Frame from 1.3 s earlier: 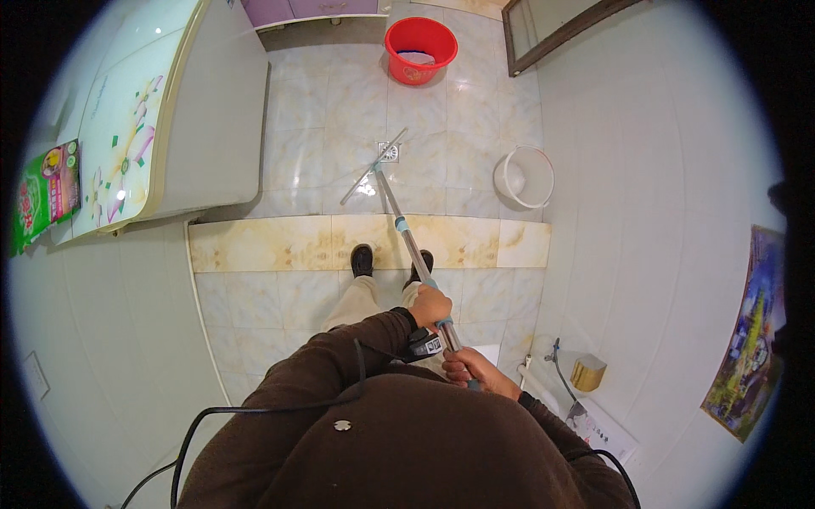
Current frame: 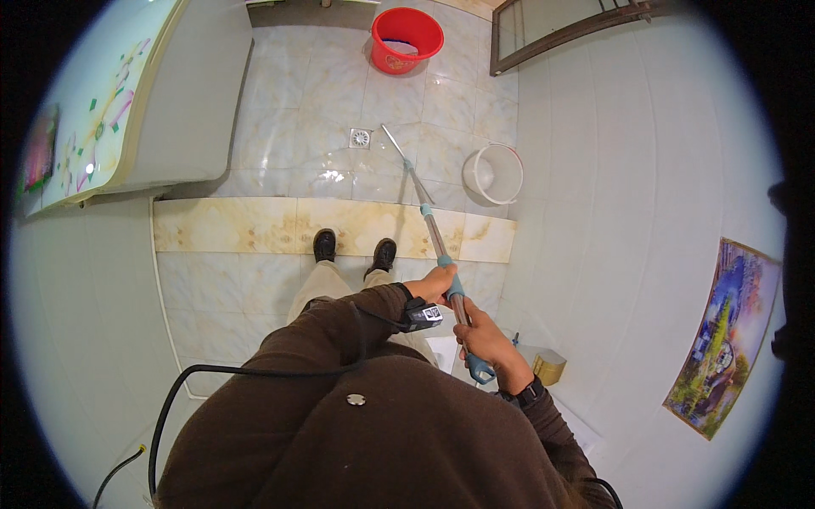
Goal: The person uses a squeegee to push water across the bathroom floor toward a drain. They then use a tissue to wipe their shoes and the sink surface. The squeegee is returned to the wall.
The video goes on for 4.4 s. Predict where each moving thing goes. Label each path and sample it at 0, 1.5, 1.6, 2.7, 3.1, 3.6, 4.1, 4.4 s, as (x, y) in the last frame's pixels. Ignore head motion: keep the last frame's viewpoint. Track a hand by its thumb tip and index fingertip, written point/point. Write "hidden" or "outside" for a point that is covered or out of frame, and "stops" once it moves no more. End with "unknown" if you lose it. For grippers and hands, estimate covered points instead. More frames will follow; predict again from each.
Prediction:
long-handled metal squeegee with teal grips: (427, 210) (459, 205) (460, 206) (444, 171) (427, 188) (419, 183) (403, 178) (440, 175)
left hand: (457, 263)/(455, 280) (467, 295)/(459, 307) (467, 294)/(459, 307) (458, 280)/(455, 289) (455, 272)/(454, 280) (440, 265)/(440, 272) (438, 265)/(439, 272) (432, 266)/(432, 271)
right hand: (459, 329)/(455, 307) (512, 328)/(513, 297) (514, 328)/(515, 298) (475, 279)/(481, 247) (474, 306)/(479, 273) (479, 300)/(478, 265) (508, 282)/(493, 251) (531, 279)/(518, 249)

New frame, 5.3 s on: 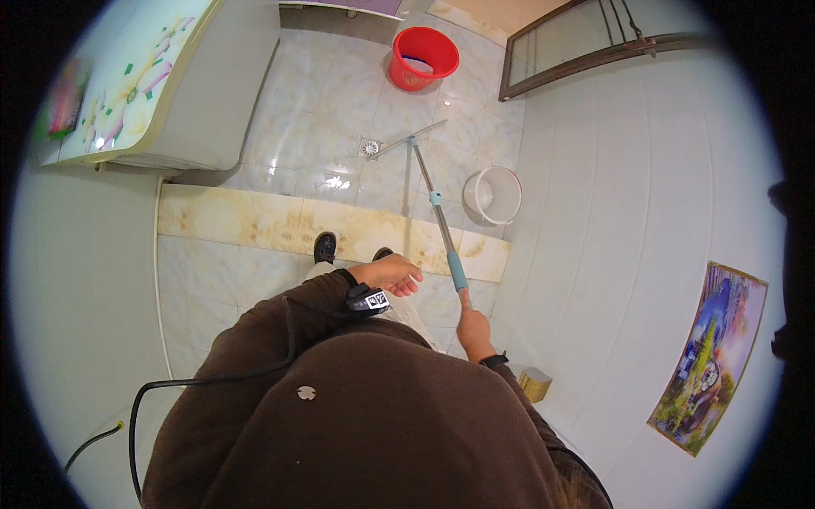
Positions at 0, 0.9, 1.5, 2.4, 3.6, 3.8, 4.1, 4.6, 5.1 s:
long-handled metal squeegee with teal grips: (436, 199) (434, 165) (447, 178) (459, 163) (482, 312) (496, 426) outside outside outside
left hand: (421, 274)/(418, 281) (428, 266)/(428, 274) (432, 262)/(432, 269) (422, 273)/(421, 279) (514, 380)/(503, 384) (504, 466)/(490, 466) (449, 505)/(430, 506) (401, 441)/(395, 440) (381, 455)/(375, 453)
right hand: (468, 317)/(469, 289) (460, 270)/(465, 243) (472, 286)/(478, 258) (465, 255)/(470, 238) (465, 483)/(498, 471) outside outside outside outside

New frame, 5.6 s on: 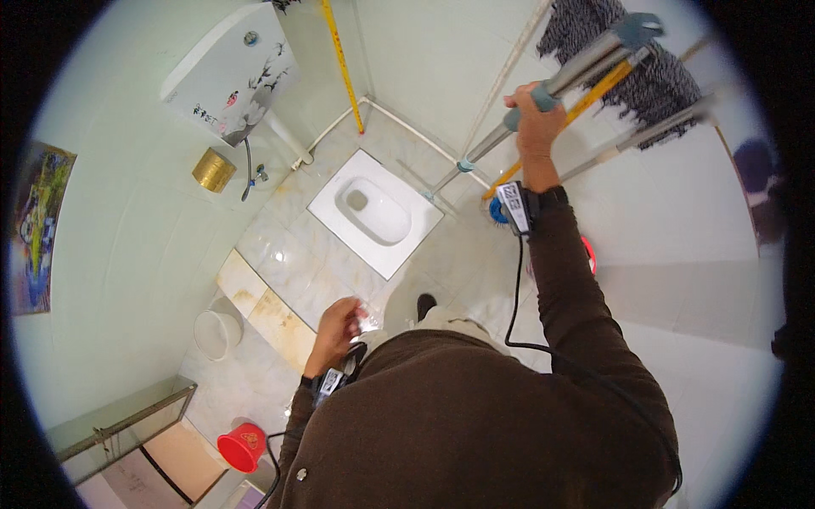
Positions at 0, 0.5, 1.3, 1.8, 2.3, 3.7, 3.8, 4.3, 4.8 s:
long-handled metal squeegee with teal grips: (466, 165) (426, 104) (540, 127) stops
black hose with yellow connector: (647, 468) (647, 468) (647, 468) (647, 468) (647, 468) (662, 470) (651, 484) (639, 486) (643, 479)
small white tap valve: hidden hidden hidden (695, 501) hidden outside outside outside outside
left hand: (350, 301)/(356, 305) (324, 360)/(328, 365) (307, 293)/(311, 293) (359, 227)/(356, 231) (462, 269)/(458, 273) (649, 420)/(642, 421) (642, 433)/(635, 434) (635, 444)/(631, 444) (644, 443)/(637, 444)
right hand: (519, 93)/(521, 97) (433, 36)/(441, 41) (473, 67)/(495, 74) (512, 336)/(505, 346) (509, 415)/(501, 418) outside outside (649, 474)/(659, 466) (640, 456)/(642, 455)

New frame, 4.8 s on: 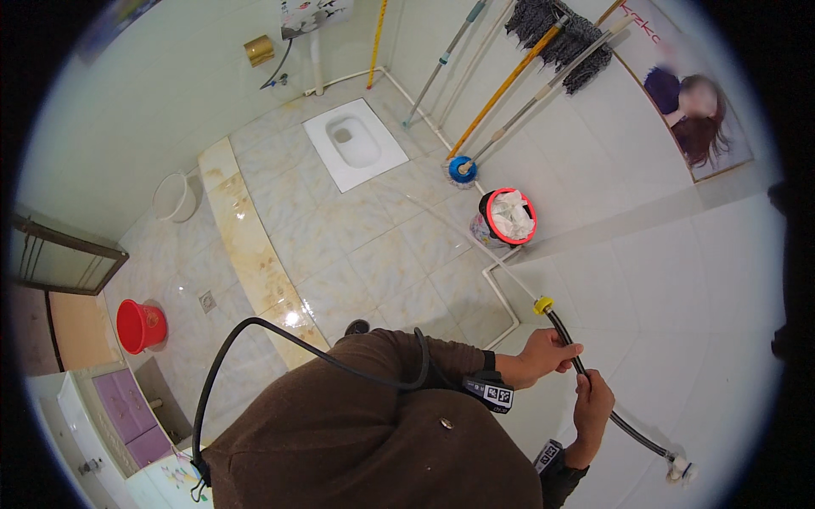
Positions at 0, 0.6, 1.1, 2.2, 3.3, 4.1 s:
black hose with yellow connector: (596, 394) (597, 396) (599, 392) (609, 386) (612, 382) (605, 361)
left hand: (581, 346)/(571, 352) (595, 341)/(584, 346) (595, 343)/(586, 347) (596, 340)/(588, 347) (599, 336)/(590, 341) (601, 330)/(592, 336)
right hand: (582, 377)/(584, 379) (589, 372)/(591, 376) (591, 370)/(592, 374) (594, 367)/(597, 370) (598, 363)/(601, 362) (617, 370)/(631, 357)

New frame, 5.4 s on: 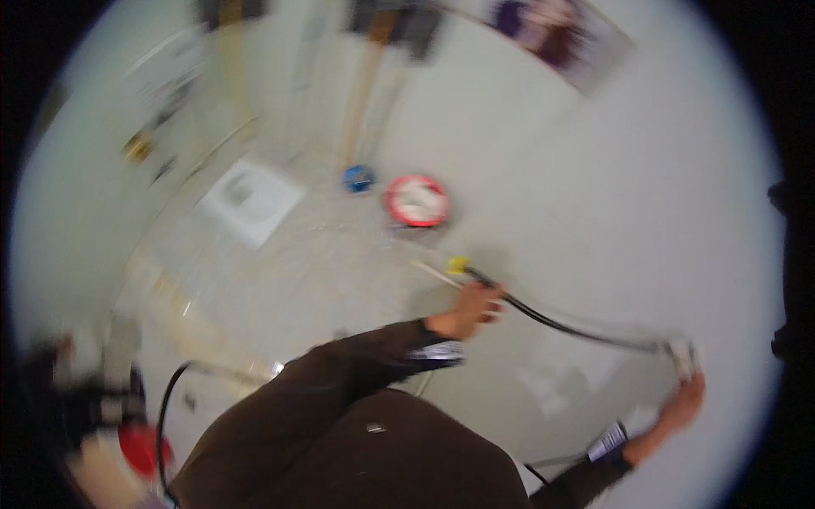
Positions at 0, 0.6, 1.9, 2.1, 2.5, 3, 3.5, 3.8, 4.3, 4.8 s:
black hose with yellow connector: (558, 326) (511, 338) (538, 354) (504, 347) hidden hidden hidden hidden hidden hidden
small white tap valve: (685, 356) (633, 408) stops
left hand: (499, 287)/(497, 294) (523, 286)/(515, 294) (337, 295)/(338, 299) (242, 355)/(241, 356) (213, 313)/(204, 307) (222, 337)/(220, 337) (178, 288)/(185, 302) (166, 268)/(165, 278) (180, 260)/(177, 271) (176, 245)/(168, 250)
right hand: (693, 373)/(696, 366) (687, 363)/(672, 373) (527, 348)/(534, 338) (497, 316)/(503, 308) (448, 279)/(454, 275) (356, 214)/(359, 213) (296, 187)/(303, 186) (274, 182)/(281, 182) (268, 184)/(274, 188) (262, 173)/(268, 176)

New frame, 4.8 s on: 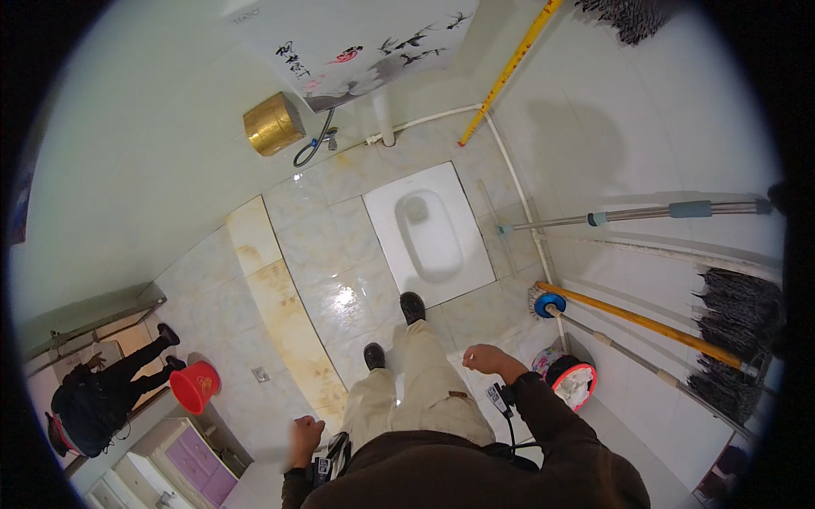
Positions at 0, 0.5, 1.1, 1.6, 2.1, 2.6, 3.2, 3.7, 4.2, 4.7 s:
left hand: (319, 423)/(310, 432) (295, 430)/(290, 428) (272, 452)/(268, 446) (300, 462)/(298, 457) (308, 451)/(305, 445) (306, 450)/(302, 440) (309, 458)/(313, 455) (314, 464)/(319, 464) (315, 475)/(316, 473) (335, 482)/(341, 480)
right hand: (462, 364)/(466, 363) (450, 313)/(457, 309) (351, 340)/(351, 335) outside unknown

